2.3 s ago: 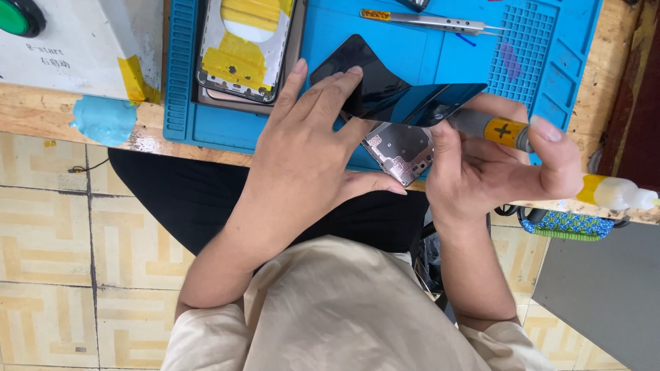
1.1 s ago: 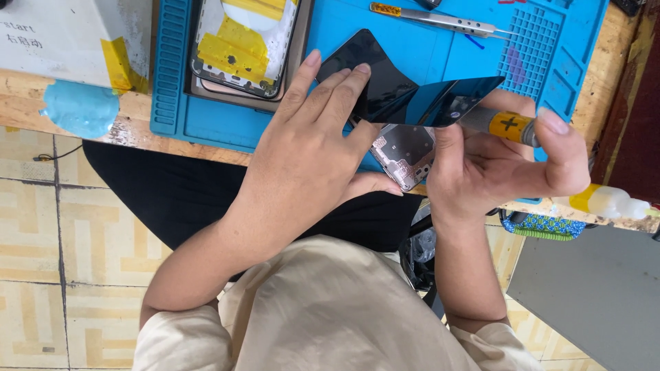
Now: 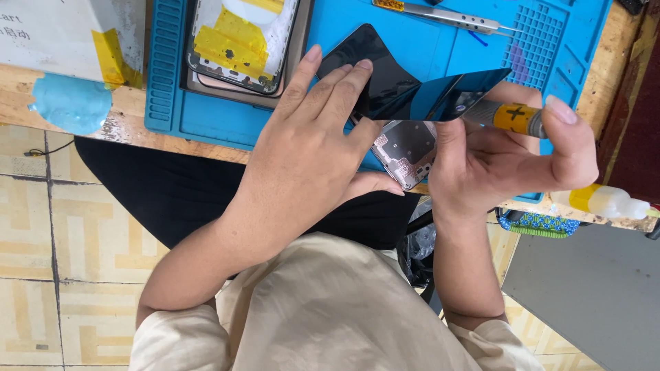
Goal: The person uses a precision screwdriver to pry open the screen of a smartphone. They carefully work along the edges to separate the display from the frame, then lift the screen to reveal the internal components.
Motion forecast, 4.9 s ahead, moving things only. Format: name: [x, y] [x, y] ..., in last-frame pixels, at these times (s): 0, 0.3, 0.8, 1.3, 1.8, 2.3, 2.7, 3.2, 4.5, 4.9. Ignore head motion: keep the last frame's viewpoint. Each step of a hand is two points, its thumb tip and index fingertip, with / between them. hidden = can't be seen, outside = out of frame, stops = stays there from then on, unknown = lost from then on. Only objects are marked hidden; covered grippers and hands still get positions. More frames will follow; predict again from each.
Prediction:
precision screwdriver with yellow label: [493, 114] [489, 111] [489, 111] [483, 110] [477, 109] [469, 108] [463, 104] [460, 100] [464, 101] [466, 102]
left hand: [403, 191]/[369, 117] [401, 191]/[369, 118] [401, 193]/[367, 120] [396, 191]/[364, 125] [396, 192]/[363, 125] [397, 191]/[368, 119] [393, 190]/[368, 119] [389, 189]/[364, 115] [392, 188]/[378, 113] [396, 188]/[376, 116]
right hand: [467, 106]/[543, 124] [457, 116]/[538, 114] [465, 118]/[534, 119] [463, 115]/[541, 118] [450, 115]/[529, 114] [444, 107]/[515, 113] [445, 117]/[522, 103] [444, 109]/[517, 96] [444, 113]/[518, 101] [449, 117]/[522, 97]

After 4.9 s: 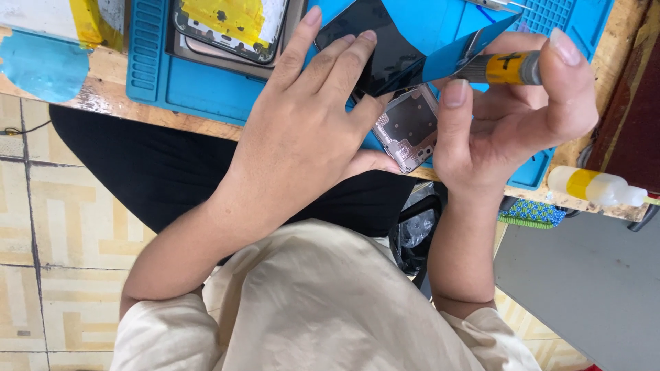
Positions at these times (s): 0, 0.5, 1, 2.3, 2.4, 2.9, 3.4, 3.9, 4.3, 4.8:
precision screwdriver with yellow label: [483, 70] [483, 66] [482, 69] [489, 61] [495, 57] [506, 42] [515, 24] [518, 15] [503, 24] [497, 35]
black flexible phone screen: [410, 62] [412, 60] [414, 59] [421, 50] [423, 49] [424, 41] [421, 32] [423, 26] [423, 27] [424, 35]
left hand: [398, 168]/[382, 89] [402, 170]/[379, 89] [419, 163]/[382, 88] [404, 72]/[385, 83] [404, 71]/[383, 87] [406, 67]/[405, 74] [403, 58]/[410, 61] [404, 51]/[409, 62] [405, 51]/[401, 67] [395, 54]/[398, 73]
right hand: [461, 89]/[548, 62] [473, 90]/[546, 62] [471, 93]/[542, 66] [490, 93]/[549, 57] [495, 87]/[556, 49] [509, 65]/[590, 21] [521, 46]/outside [531, 39]/outside [517, 42]/outside [496, 58]/[567, 2]

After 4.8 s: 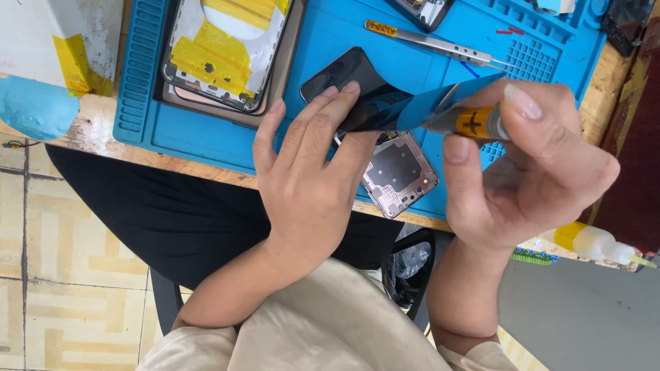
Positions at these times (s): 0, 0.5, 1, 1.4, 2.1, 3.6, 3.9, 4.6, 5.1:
left hand: [368, 119]/[369, 138] [372, 120]/[371, 132] [370, 122]/[372, 134] [369, 122]/[371, 134] [371, 121]/[369, 133] [371, 121]/[365, 139] [373, 121]/[374, 128] [361, 123]/[357, 149] [363, 124]/[359, 147]
right hand: [456, 141]/[516, 103] [446, 148]/[502, 105] [453, 142]/[498, 105] [448, 141]/[503, 109] [443, 141]/[501, 99] [439, 137]/[500, 107] [441, 134]/[499, 104] [439, 144]/[508, 113] [440, 137]/[510, 118]

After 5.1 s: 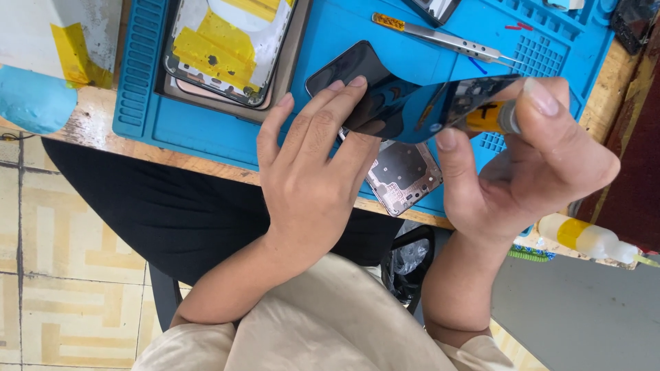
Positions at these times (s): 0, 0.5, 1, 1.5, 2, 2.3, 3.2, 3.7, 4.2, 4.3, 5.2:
precision screwdriver with yellow label: [471, 118] [474, 122] [471, 121] [489, 135] outside [591, 253] outside outside [650, 139] [617, 138] [591, 133]
black flexible phone screen: [406, 107] [407, 109] [404, 108] [406, 108] [407, 110] [409, 105] [404, 109] [408, 112] [414, 113] [415, 112] [420, 113]
left hand: [371, 119]/[367, 142] [365, 118]/[368, 145] [372, 120]/[372, 139] [382, 140]/[381, 157] [389, 142]/[387, 148] [388, 137]/[396, 120] [401, 139]/[384, 144] [415, 145]/[378, 160] [434, 153]/[380, 164] [445, 161]/[384, 160] [448, 165]/[381, 163]
right hand: [452, 133]/[530, 114] [447, 139]/[533, 119] [439, 135]/[520, 101] [462, 140]/[533, 118] [629, 246]/outside [524, 245]/outside [615, 98]/outside [608, 99]/outside [603, 123]/outside [586, 124]/outside [540, 125]/outside

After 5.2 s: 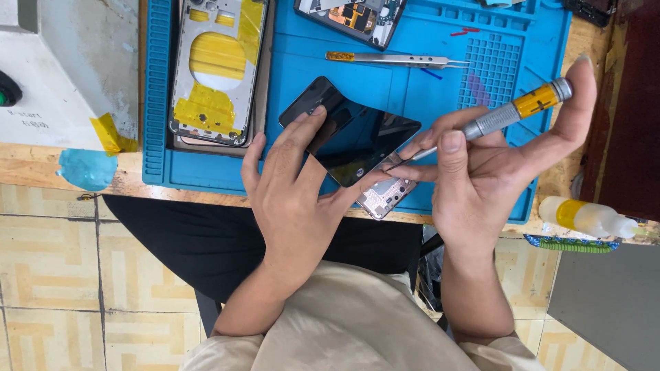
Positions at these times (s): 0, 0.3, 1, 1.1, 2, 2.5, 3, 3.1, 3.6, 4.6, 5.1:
precision screwdriver with yellow label: [487, 124] [488, 125] [483, 127] [481, 127] [475, 129] [473, 133] [407, 152] [398, 153] [402, 148] [360, 157] [351, 163]
black flexible phone screen: [352, 131] [352, 131] [352, 131] [352, 131] [353, 132] [349, 133] [341, 136] [341, 136] [341, 135] [328, 130] [328, 134]
left hand: [385, 169]/[328, 176] [383, 166]/[329, 173] [380, 168]/[333, 164] [369, 162]/[330, 172] [326, 169]/[325, 182] [339, 165]/[321, 180] [347, 165]/[315, 175] [348, 166]/[314, 174] [348, 166]/[315, 175] [341, 171]/[309, 171] [330, 172]/[304, 173]
right hand: [451, 123]/[580, 85] [445, 129]/[582, 89] [438, 130]/[574, 96] [436, 129]/[572, 94] [434, 130]/[569, 97] [438, 122]/[552, 125] [392, 149]/[426, 158] [376, 141]/[415, 155] [382, 143]/[416, 148] [363, 174]/[396, 149] [349, 174]/[376, 154]

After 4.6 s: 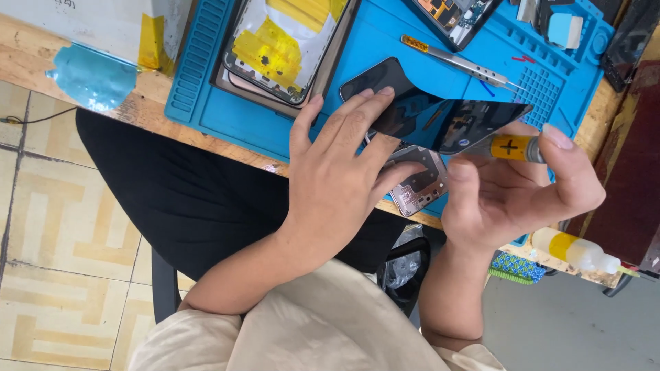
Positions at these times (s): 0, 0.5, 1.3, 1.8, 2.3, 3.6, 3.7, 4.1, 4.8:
precision screwdriver with yellow label: [487, 146] [481, 150] [473, 149] [447, 152] [463, 159] [467, 160] [457, 158] [447, 154] [446, 150]
black flexible phone screen: [425, 113] [425, 117] [413, 116] [409, 116] [409, 118] [407, 118] [408, 117] [409, 113] [408, 111]
left hand: [421, 158]/[391, 150] [409, 156]/[382, 152] [399, 150]/[369, 149] [395, 146]/[372, 148] [395, 150]/[370, 148] [393, 147]/[370, 148] [391, 146]/[371, 148] [393, 150]/[376, 143] [393, 149]/[372, 148]
right hand: [478, 164]/[546, 147] [463, 161]/[531, 146] [448, 142]/[507, 142] [434, 168]/[493, 148] [438, 157]/[501, 149] [439, 151]/[500, 155] [431, 174]/[492, 155] [437, 162]/[500, 157] [438, 167]/[502, 145]

